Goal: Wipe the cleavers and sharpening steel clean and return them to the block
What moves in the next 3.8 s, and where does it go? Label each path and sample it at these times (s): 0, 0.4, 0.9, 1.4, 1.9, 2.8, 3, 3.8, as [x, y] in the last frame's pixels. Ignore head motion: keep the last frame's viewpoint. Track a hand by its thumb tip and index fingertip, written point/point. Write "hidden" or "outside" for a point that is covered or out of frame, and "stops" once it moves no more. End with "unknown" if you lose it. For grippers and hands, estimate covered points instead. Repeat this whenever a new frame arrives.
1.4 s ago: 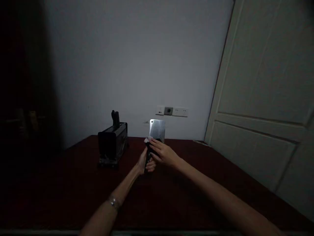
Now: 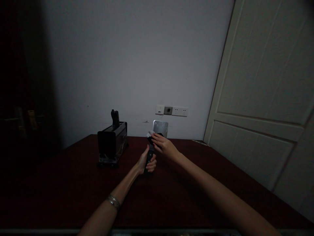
black cloth with white trim: [152, 137] [155, 136] [151, 142] [152, 143] [150, 143] [147, 143] [147, 143] [150, 145]
left hand: [149, 145]/[151, 161] [158, 158]/[153, 161] [159, 161]/[156, 161] stops
right hand: [155, 144]/[150, 139] [158, 140]/[154, 140] [154, 145]/[148, 141] [156, 150]/[151, 146] [153, 150]/[148, 146] [149, 150]/[144, 146] [151, 149]/[146, 145] [154, 151]/[149, 147]

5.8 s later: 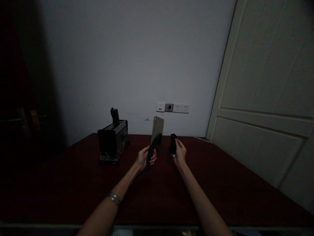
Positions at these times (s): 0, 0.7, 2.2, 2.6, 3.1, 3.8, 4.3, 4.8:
black cloth with white trim: [173, 145] [169, 146] [153, 142] [154, 143] [155, 142] [154, 143] [154, 143] [164, 139]
left hand: [150, 146]/[155, 153] [159, 151]/[156, 153] [162, 152]/[159, 154] [162, 152]/[159, 153] [161, 152]/[158, 154] [161, 152]/[158, 154] [161, 152]/[158, 155] [159, 150]/[156, 154]
right hand: [175, 140]/[175, 139] [171, 141]/[171, 140] [157, 145]/[153, 143] [158, 147]/[154, 145] [158, 146]/[154, 146] [157, 146]/[154, 147] [157, 147]/[154, 147] [168, 137]/[166, 136]

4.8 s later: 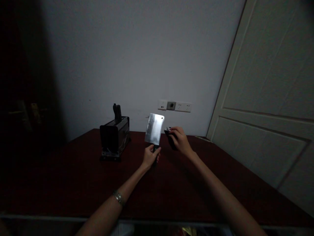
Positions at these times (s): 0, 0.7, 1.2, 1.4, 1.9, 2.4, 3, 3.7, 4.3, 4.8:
wide steel cleaver with hole in blade: [155, 132] [153, 133] [152, 131] [153, 131] [157, 133] [168, 129] [169, 127] [135, 86] [98, 90] [101, 98]
black cloth with white trim: [170, 137] [166, 158] [170, 161] stops
left hand: [162, 148]/[158, 152] [160, 146]/[157, 152] [161, 144]/[159, 147] [161, 143]/[159, 146] [164, 142]/[164, 145] [165, 143]/[171, 135] [174, 138]/[181, 138] [140, 65]/[138, 64] [103, 67]/[103, 69] [106, 81]/[106, 83]
right hand: [171, 135]/[168, 134] [166, 158]/[164, 158] [166, 154]/[165, 160] [157, 158]/[157, 162] [159, 155]/[159, 159] [171, 146]/[173, 154] [185, 136]/[181, 150] [155, 141]/[153, 148] [145, 151]/[143, 158] [145, 151]/[144, 158]

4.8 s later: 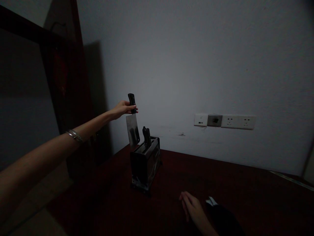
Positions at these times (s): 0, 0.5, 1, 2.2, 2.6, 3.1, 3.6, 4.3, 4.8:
wide steel cleaver with hole in blade: [132, 123] [136, 124] [137, 125] [139, 126] [139, 129] [139, 133] [139, 131] [140, 135] [140, 136]
left hand: [136, 107]/[137, 107] [140, 109]/[141, 109] [142, 110]/[143, 110] [145, 112]/[145, 113] [144, 117]/[145, 117] [143, 125]/[144, 123] [143, 133]/[144, 131] [144, 141]/[145, 140] [144, 142]/[144, 140]

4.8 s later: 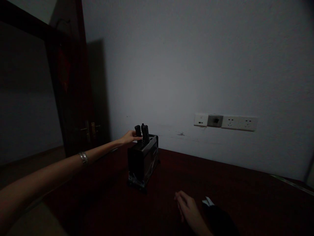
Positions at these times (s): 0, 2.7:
right hand: [176, 192]/[175, 201] [143, 138]/[146, 136]

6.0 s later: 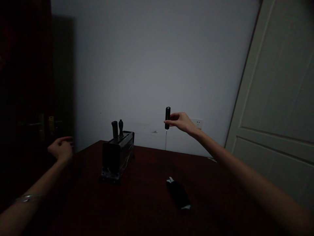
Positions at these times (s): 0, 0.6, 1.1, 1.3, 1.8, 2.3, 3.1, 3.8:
black cloth with white trim: [178, 193] [178, 193] [178, 193] [178, 193] [178, 193] [178, 193] [178, 193] [180, 183]
narrower cleaver with black handle: [167, 128] [175, 146] [172, 158] [172, 158] [172, 158] [172, 157] [169, 157] [164, 162]
right hand: [164, 122]/[165, 121] [173, 142]/[174, 139] [174, 162]/[169, 156] [173, 168]/[168, 160] [171, 176]/[166, 171] [170, 175]/[165, 161] [183, 180]/[185, 183] [180, 182]/[181, 180]

